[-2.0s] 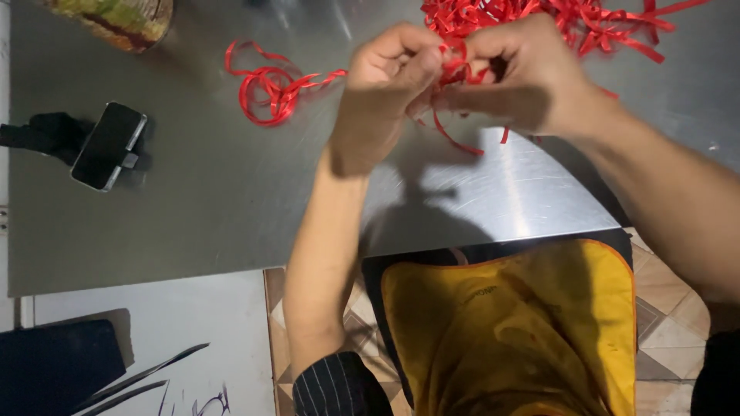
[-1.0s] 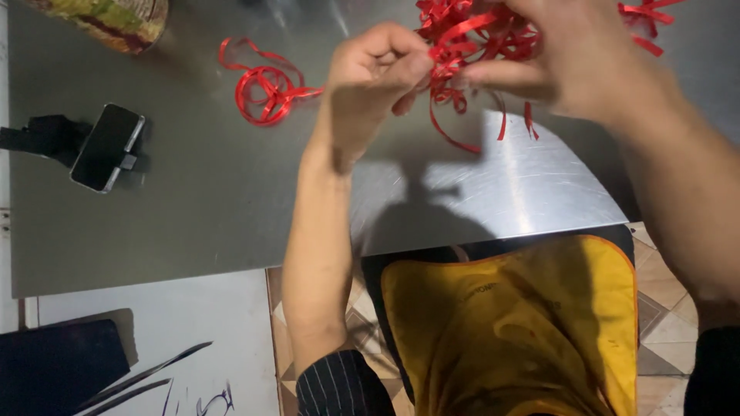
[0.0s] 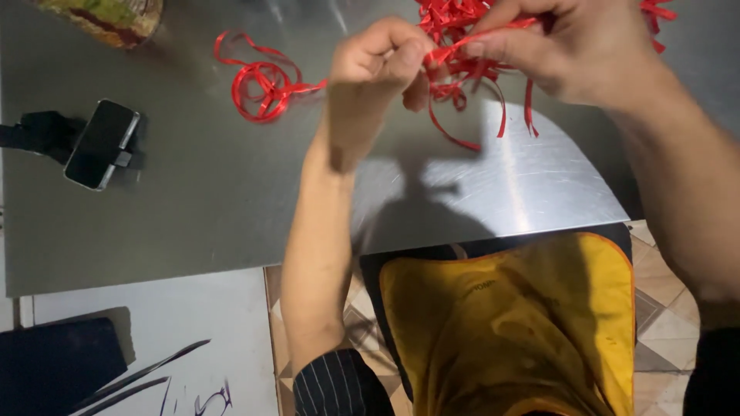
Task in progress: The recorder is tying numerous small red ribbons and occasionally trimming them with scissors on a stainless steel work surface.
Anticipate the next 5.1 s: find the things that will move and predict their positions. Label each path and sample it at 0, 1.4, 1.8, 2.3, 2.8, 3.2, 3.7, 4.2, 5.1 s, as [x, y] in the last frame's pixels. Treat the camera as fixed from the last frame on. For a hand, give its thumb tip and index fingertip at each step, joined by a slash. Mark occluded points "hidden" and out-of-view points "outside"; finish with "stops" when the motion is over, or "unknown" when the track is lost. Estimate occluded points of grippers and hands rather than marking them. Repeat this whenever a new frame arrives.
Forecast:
small red ribbon bow: [441, 57] [459, 64] [449, 57] [452, 19] [463, 11] [460, 11] [456, 17] [466, 17] [473, 24]
left hand: [418, 47]/[428, 61] [438, 64]/[428, 72] [431, 55]/[425, 62] [400, 26]/outside [453, 43]/[457, 17] [439, 38]/[452, 23] [437, 39]/[443, 23] [445, 45]/[452, 31] [461, 54]/[467, 49]
right hand: [481, 54]/[480, 50] [496, 60]/[499, 53] [478, 67]/[482, 45] [468, 39]/[467, 25] [466, 29]/[464, 30] [478, 12]/[478, 13] [472, 32]/[475, 14] [469, 34]/[471, 22] [482, 19]/[481, 15]

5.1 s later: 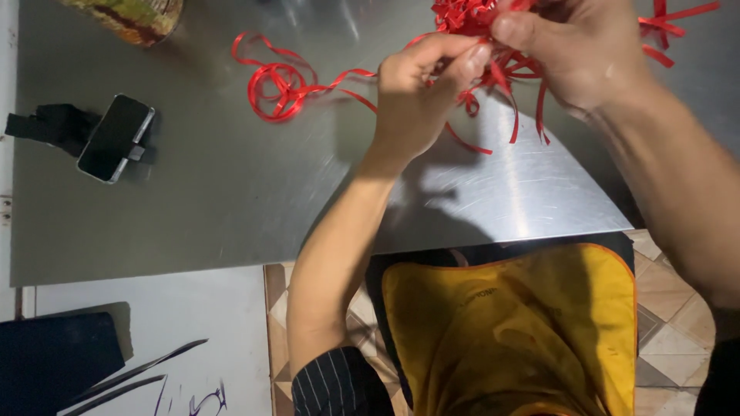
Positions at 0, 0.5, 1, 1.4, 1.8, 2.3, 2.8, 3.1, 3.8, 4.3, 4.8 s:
small red ribbon bow: [490, 28] [485, 27] [479, 27] [474, 35] [473, 51] [459, 59] [465, 64] [438, 50] [458, 55] [462, 52] [467, 62]
left hand: [477, 57]/[483, 52] [464, 48]/[469, 26] [460, 46]/[464, 19] [467, 60]/[471, 9] [468, 69]/[470, 50] [442, 59]/[448, 58] [451, 58]/[450, 74] [422, 24]/[434, 37] [444, 45]/[449, 57] [449, 53]/[452, 61] [452, 66]/[448, 69]
right hand: [499, 23]/[498, 19] [484, 47]/[479, 33] [486, 46]/[485, 35] [485, 48]/[485, 43] [472, 72]/[485, 59] [473, 74]/[480, 65] [498, 81]/[512, 79] unknown

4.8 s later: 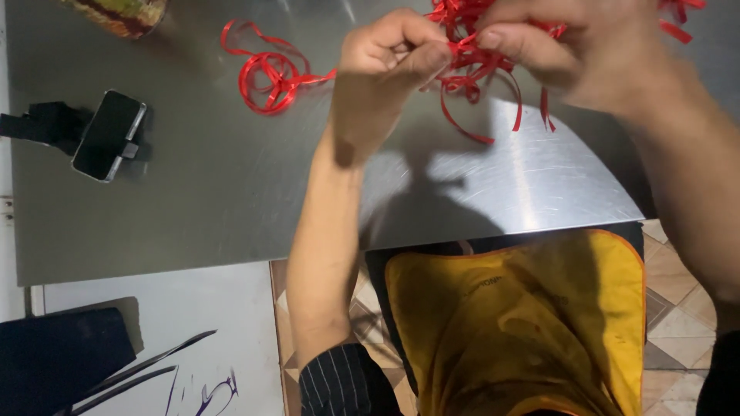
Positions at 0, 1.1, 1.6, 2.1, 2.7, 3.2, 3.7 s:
long coiled red ribbon: [272, 82] [268, 79] [274, 92] [282, 91] [297, 103] [301, 105] [276, 106]
small red ribbon bow: [461, 49] [462, 44] [487, 13] [475, 38] [480, 51] [500, 48] [487, 24]
left hand: [444, 54]/[441, 57] [429, 31]/outside [461, 35]/[479, 41] [464, 37]/[471, 37] [476, 50]/[473, 51] [488, 49]/[482, 44] [481, 29]/[487, 30]
right hand: [489, 42]/[494, 34] [470, 64]/[476, 47] outside outside unknown

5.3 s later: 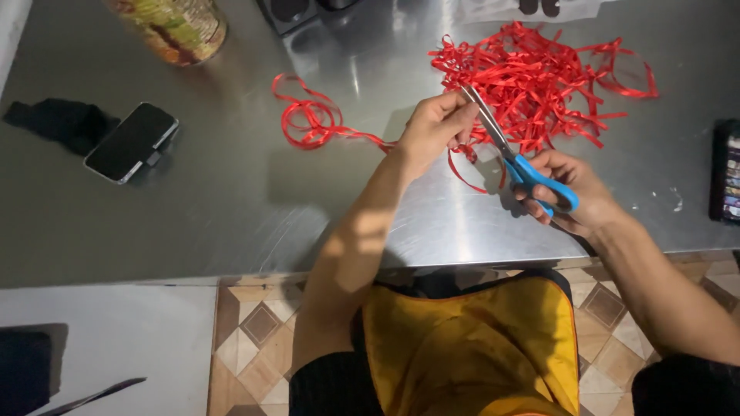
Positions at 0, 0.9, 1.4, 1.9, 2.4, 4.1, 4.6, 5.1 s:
long coiled red ribbon: [310, 122] [336, 110] [336, 110] [336, 110] [316, 129] [254, 107] [399, 141] [425, 108]
blue-handled scissors: [517, 165] hidden hidden hidden hidden hidden hidden outside
left hand: [475, 109]/[480, 117] [457, 80]/[458, 40] [489, 107]/[503, 61] [506, 115]/[508, 62] [495, 120]/[493, 59] [228, 109]/[226, 91] [439, 144]/[452, 90] [516, 205]/[525, 202]

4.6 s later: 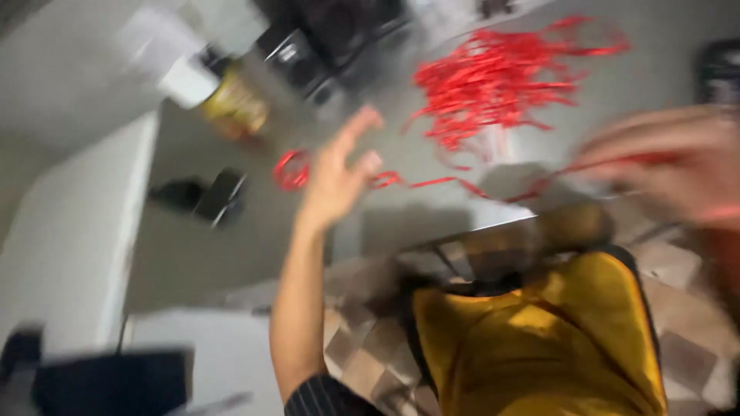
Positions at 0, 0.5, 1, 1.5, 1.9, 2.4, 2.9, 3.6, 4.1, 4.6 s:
long coiled red ribbon: [296, 171] [336, 142] [333, 141] [308, 140] [296, 149] [296, 151] [303, 162] [304, 159] [302, 165] [301, 167]
left hand: [378, 163]/[374, 120] [488, 192]/[496, 188] [446, 114]/[445, 114] [423, 111]/[426, 111] [420, 102]/[424, 104] [444, 103]/[455, 89] [439, 107]/[444, 101] [440, 118]/[449, 116] [450, 124]/[450, 119] [444, 118]/[446, 111]
right hand: [606, 175]/[584, 164] [598, 154]/[591, 147] [479, 121]/[474, 52] [482, 69]/[477, 59] [484, 48]/[485, 37] [475, 89]/[467, 66] [494, 57]/[494, 50] [477, 71]/[484, 65] [462, 100]/[459, 96] [457, 111]/[457, 103]

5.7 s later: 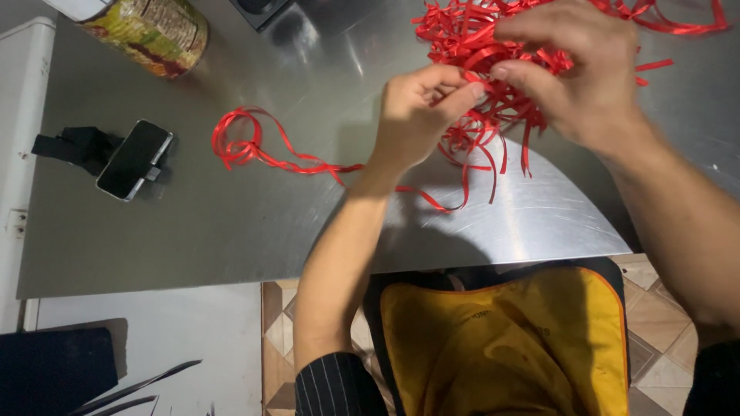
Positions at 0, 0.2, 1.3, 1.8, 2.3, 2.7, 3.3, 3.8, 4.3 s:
left hand: [475, 91]/[475, 87] [472, 91]/[474, 88] [450, 67]/[456, 60] [474, 88]/[477, 77] [486, 97]/[487, 86] [481, 92]/[487, 70] [458, 65]/[452, 52] [482, 83]/[479, 71] [464, 71]/[459, 62]
right hand: [504, 70]/[511, 39] [504, 81]/[497, 68] [483, 84]/[494, 56] [499, 69]/[500, 59] [509, 72]/[499, 64] [506, 75]/[500, 73] [481, 84]/[481, 76] [502, 64]/[505, 58] [505, 64]/[499, 58]

